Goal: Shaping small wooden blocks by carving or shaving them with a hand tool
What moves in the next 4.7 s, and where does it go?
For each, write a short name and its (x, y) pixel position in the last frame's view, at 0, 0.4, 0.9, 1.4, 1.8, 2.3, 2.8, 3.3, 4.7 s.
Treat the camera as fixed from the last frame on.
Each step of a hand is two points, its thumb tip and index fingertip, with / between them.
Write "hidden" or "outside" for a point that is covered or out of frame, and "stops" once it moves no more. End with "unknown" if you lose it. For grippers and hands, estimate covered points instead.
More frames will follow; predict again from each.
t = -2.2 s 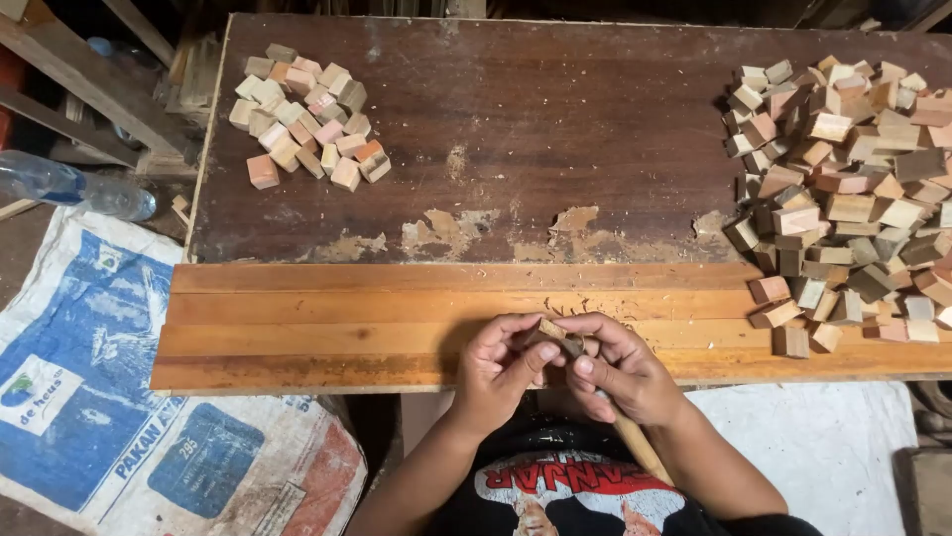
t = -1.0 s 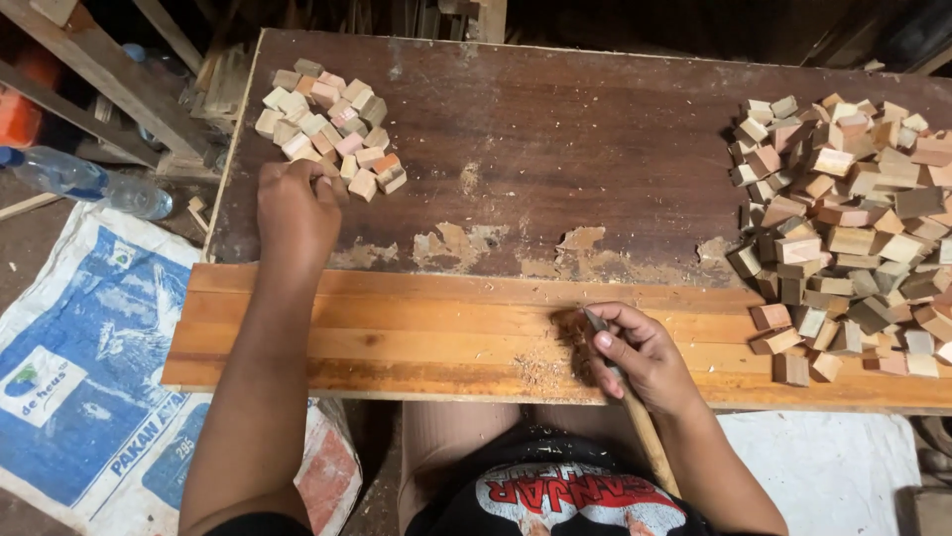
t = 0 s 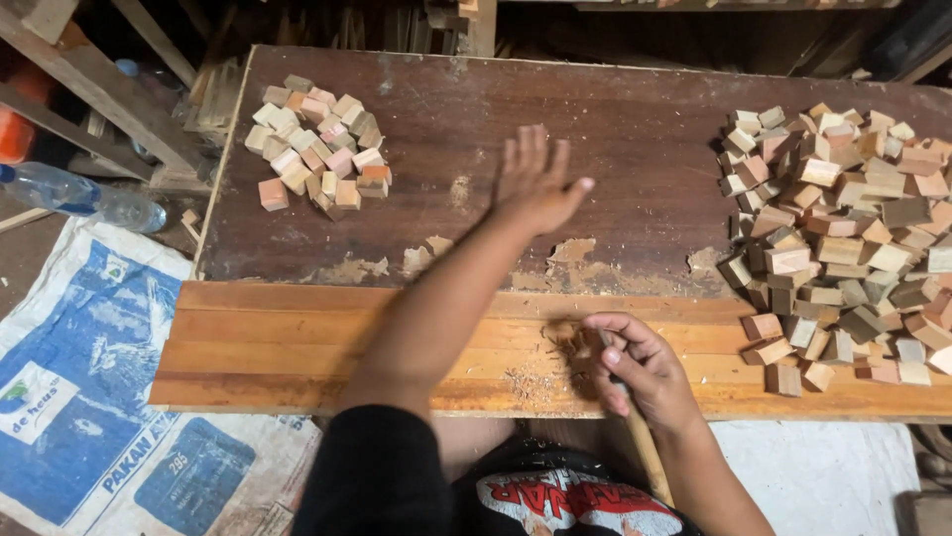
carving knife with long wooden handle: (635, 424) (714, 432) (686, 448) (683, 455) (730, 454) (737, 447) (681, 442) (689, 449) (617, 452)
small olive-brown wooden block: (735, 272) (735, 272) (735, 272) (735, 272) (735, 272) (728, 280) (612, 364) hidden (548, 343)
left hand: (592, 185)/(561, 144) (648, 290)/(655, 233) (596, 420)/(620, 386) (548, 456)/(559, 429) (677, 323)/(688, 275) (705, 334)/(738, 291) (613, 409)/(598, 376) (645, 385)/(638, 334) (543, 365)/(538, 339)
right hand: (609, 354)/(593, 323) (724, 354)/(701, 313) (683, 367)/(662, 336) (672, 381)/(659, 354) (743, 371)/(727, 331) (753, 369)/(732, 336) (673, 362)/(662, 328) (686, 356)/(673, 320) (575, 382)/(563, 333)

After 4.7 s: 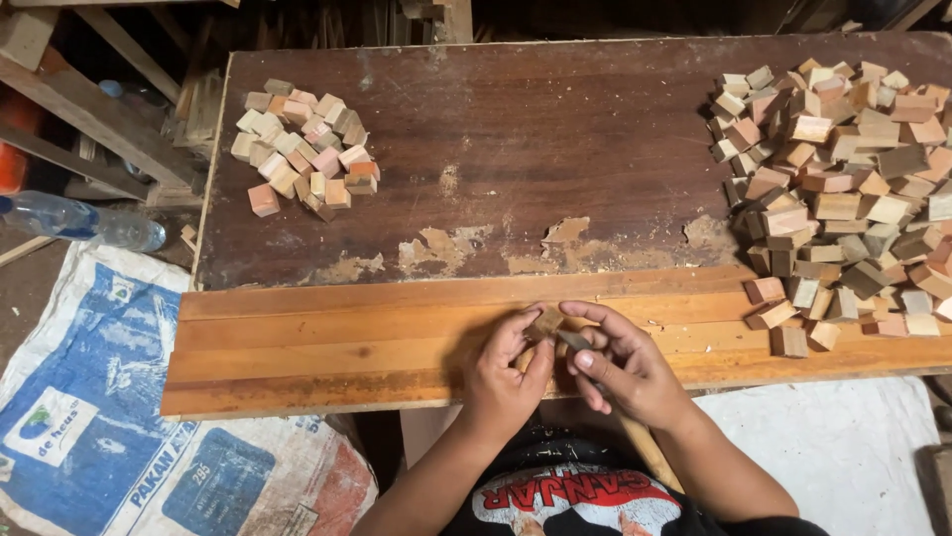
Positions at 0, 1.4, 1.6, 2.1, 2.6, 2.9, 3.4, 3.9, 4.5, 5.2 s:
small olive-brown wooden block: (549, 320) (552, 329) (554, 329) (551, 336) (549, 335) (548, 327) (550, 339) (547, 344) (548, 345) (544, 338)
left hand: (546, 343)/(539, 318) (556, 349)/(549, 321) (548, 351)/(547, 316) (554, 356)/(541, 328) (551, 353)/(537, 327) (553, 346)/(535, 313) (561, 362)/(540, 326) (555, 367)/(536, 335) (557, 365)/(538, 331) (559, 358)/(539, 323)
right hand: (579, 357)/(564, 309) (599, 343)/(580, 300) (584, 367)/(561, 319) (577, 371)/(558, 332) (579, 367)/(559, 333) (588, 355)/(568, 323) (583, 377)/(559, 323) (574, 373)/(550, 333) (580, 367)/(557, 331) (576, 380)/(555, 312)

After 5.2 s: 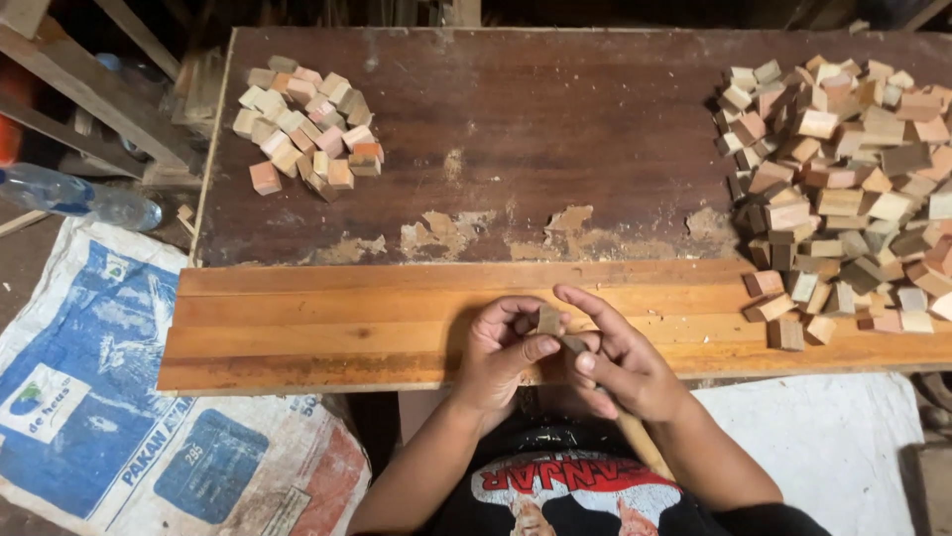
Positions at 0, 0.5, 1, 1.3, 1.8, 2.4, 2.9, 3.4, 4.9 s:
carving knife with long wooden handle: (625, 418) (622, 415) (639, 398) (628, 408) (630, 410) (632, 406) (634, 405) (633, 404) (625, 411)
left hand: (563, 341)/(544, 307) (560, 343)/(542, 315) (545, 324)/(560, 299) (552, 327)/(552, 293) (560, 339)/(547, 311) (561, 339)/(552, 310) (563, 333)/(541, 296) (555, 333)/(538, 304) (559, 347)/(546, 313)
right hand: (579, 364)/(561, 296) (578, 361)/(559, 305) (603, 330)/(584, 289) (584, 344)/(567, 301) (589, 349)/(570, 317) (592, 343)/(574, 317) (599, 340)/(578, 303) (599, 344)/(577, 300) (581, 349)/(562, 313)

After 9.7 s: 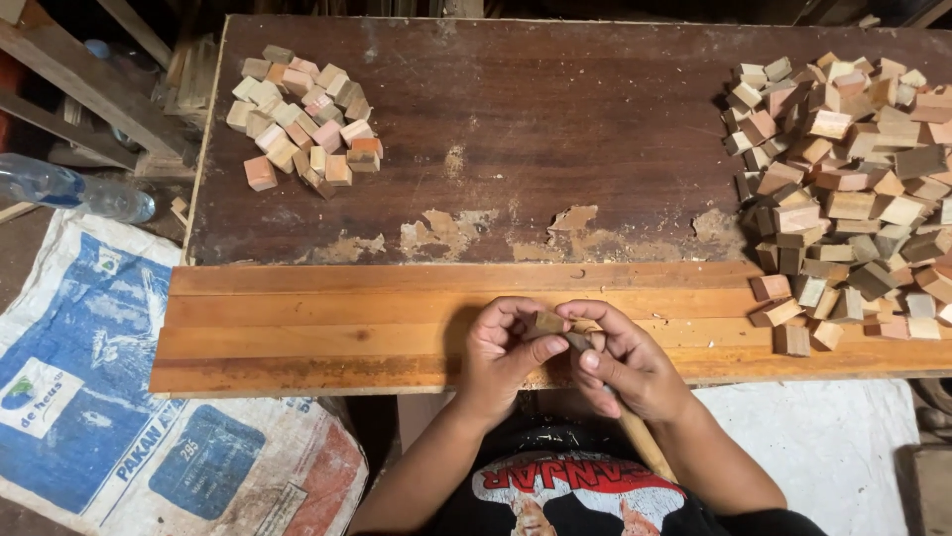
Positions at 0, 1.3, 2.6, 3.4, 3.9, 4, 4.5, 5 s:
carving knife with long wooden handle: (628, 418) (627, 426) (542, 299) (703, 378) (800, 427) (798, 428) (648, 429) (626, 435)
small tan wooden block: (323, 186) (323, 186) (321, 188) (303, 201) stops
small olive-brown wooden block: (547, 323) (554, 340) (372, 189) (339, 190) stops
left hand: (564, 340)/(543, 303) (572, 358)/(552, 324) (391, 202)/(368, 186) (555, 244)/(560, 211) (775, 215)/(796, 224) (763, 229)/(773, 223) (563, 339)/(550, 314) (562, 336)/(541, 333)
right hand: (587, 358)/(566, 313) (587, 369)/(568, 335) (430, 189)/(428, 170) (656, 246)/(642, 207) (822, 333)/(806, 292) (816, 337)/(800, 296) (594, 356)/(579, 308) (571, 364)/(559, 310)

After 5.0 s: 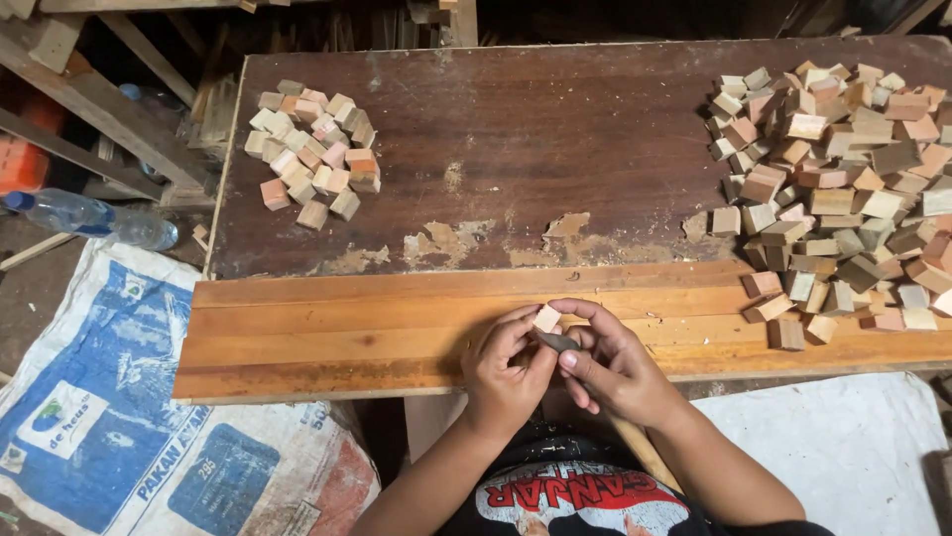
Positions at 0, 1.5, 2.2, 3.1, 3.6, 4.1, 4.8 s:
small pale peach wooden block: (547, 319) (558, 330) (559, 340) (550, 341) (550, 349) (549, 348) (548, 326)
left hand: (554, 330)/(534, 327) (559, 348)/(550, 328) (559, 352)/(551, 328) (557, 366)/(534, 336) (559, 369)/(538, 337) (558, 370)/(539, 336) (538, 337)/(550, 316)
right hand: (565, 357)/(552, 307) (588, 362)/(567, 327) (592, 341)/(573, 318) (575, 376)/(549, 327) (575, 376)/(552, 335) (584, 361)/(561, 335) (582, 360)/(564, 323)

